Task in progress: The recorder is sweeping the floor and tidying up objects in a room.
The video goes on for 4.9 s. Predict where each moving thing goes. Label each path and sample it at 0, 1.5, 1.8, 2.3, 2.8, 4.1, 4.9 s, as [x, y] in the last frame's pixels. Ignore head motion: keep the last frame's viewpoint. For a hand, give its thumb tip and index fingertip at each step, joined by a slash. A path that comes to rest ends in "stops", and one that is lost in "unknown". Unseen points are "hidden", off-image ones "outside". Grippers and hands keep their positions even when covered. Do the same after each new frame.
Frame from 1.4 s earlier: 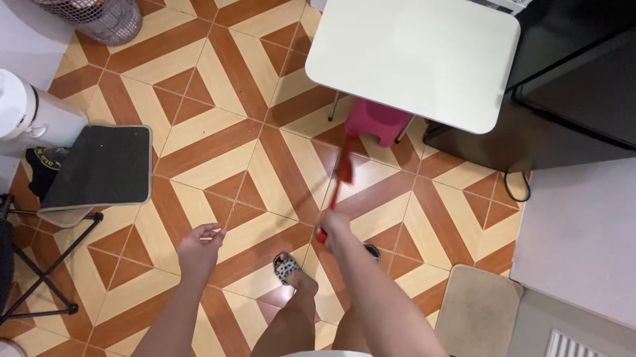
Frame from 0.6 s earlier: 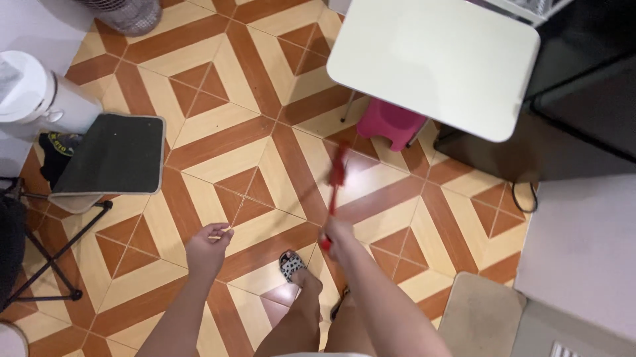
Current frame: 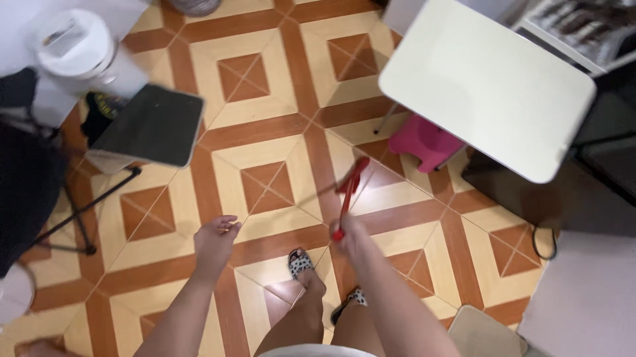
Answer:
red broom: [349, 194] [335, 180] [335, 214] [347, 250] [354, 135] [316, 262] [297, 196]
left hand: [238, 227]/[234, 221] outside outside outside outside outside outside
right hand: [341, 215]/[341, 217] [378, 177]/[379, 179] [393, 197]/[392, 199] [385, 228]/[385, 230] [402, 114]/[403, 118] [354, 229]/[358, 229] [356, 165]/[357, 168]

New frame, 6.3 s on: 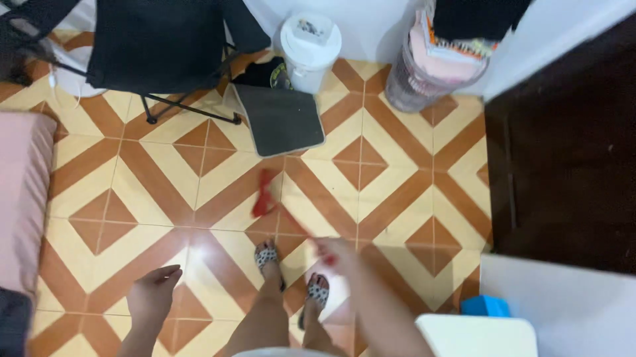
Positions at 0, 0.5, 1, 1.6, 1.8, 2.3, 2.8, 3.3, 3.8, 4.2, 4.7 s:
red broom: [288, 218] [363, 222] [322, 180] [370, 148] [378, 139] [385, 113] [374, 114] [340, 56] [376, 126] [343, 56] [381, 128]
left hand: [181, 271]/[176, 266] [174, 208]/[171, 203] [192, 179]/[190, 177] [262, 145]/[259, 144] [269, 139]/[266, 138] [265, 96]/[262, 96] [254, 41]/[254, 42] [247, 19]/[247, 21] [276, 28]/[275, 30] [274, 27]/[272, 30] [259, 34]/[255, 38]
right hand: [321, 240]/[320, 243] [395, 273]/[393, 277] [357, 214]/[357, 220] [403, 186]/[407, 194] [408, 170]/[407, 173] [412, 157]/[412, 162] [391, 149]/[390, 152] [348, 93]/[346, 95] [383, 170]/[379, 171] [354, 87]/[351, 89] [375, 150]/[370, 151]

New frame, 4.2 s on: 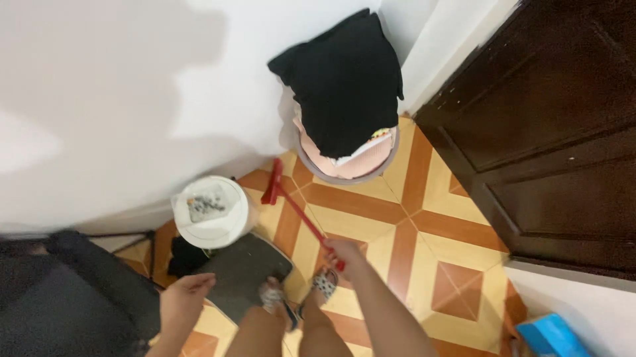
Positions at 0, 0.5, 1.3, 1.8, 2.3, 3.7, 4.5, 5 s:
red broom: [298, 211] [381, 250] [325, 224] [313, 223] [349, 247] [423, 279] [438, 189] [429, 135]
white lidded bucket with a plastic tray on top: [213, 212] [213, 212] [227, 200] [251, 184] [252, 174] [252, 174] hidden hidden
left hand: [213, 282]/[212, 277] [200, 272]/[198, 270] [209, 224]/[200, 219] [232, 210]/[225, 203] [235, 205]/[235, 205] [309, 186]/[308, 186] [359, 110]/[354, 117] [394, 92]/[386, 98]
right hand: [330, 242]/[329, 246] [392, 287]/[387, 292] [278, 233]/[279, 233] [276, 230]/[278, 232] [324, 262]/[318, 267] [453, 332]/[455, 341] [451, 237]/[445, 242] [432, 192]/[422, 196]

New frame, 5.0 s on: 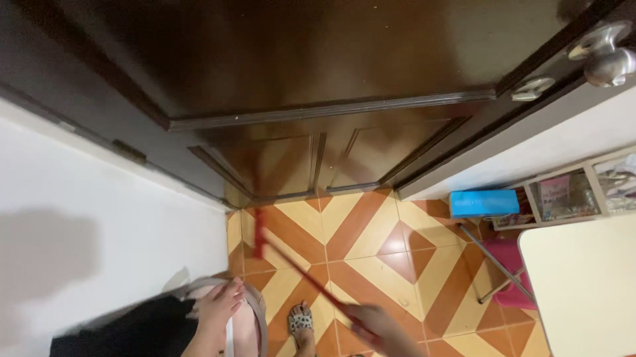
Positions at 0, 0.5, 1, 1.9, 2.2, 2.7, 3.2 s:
red broom: [296, 268] [362, 250] [444, 312] [477, 246] [467, 237] [472, 211] [494, 214]
left hand: [235, 284]/[237, 287] [202, 292]/[207, 297] [317, 231]/[314, 236] [539, 62]/[498, 62] [516, 51]/[494, 59] [502, 49]/[491, 67] [491, 61]/[480, 61]
right hand: [350, 309]/[348, 320] [408, 280]/[405, 284] outside [533, 246]/[523, 248] [514, 238]/[502, 238] [520, 213]/[512, 213] [540, 184]/[526, 190]

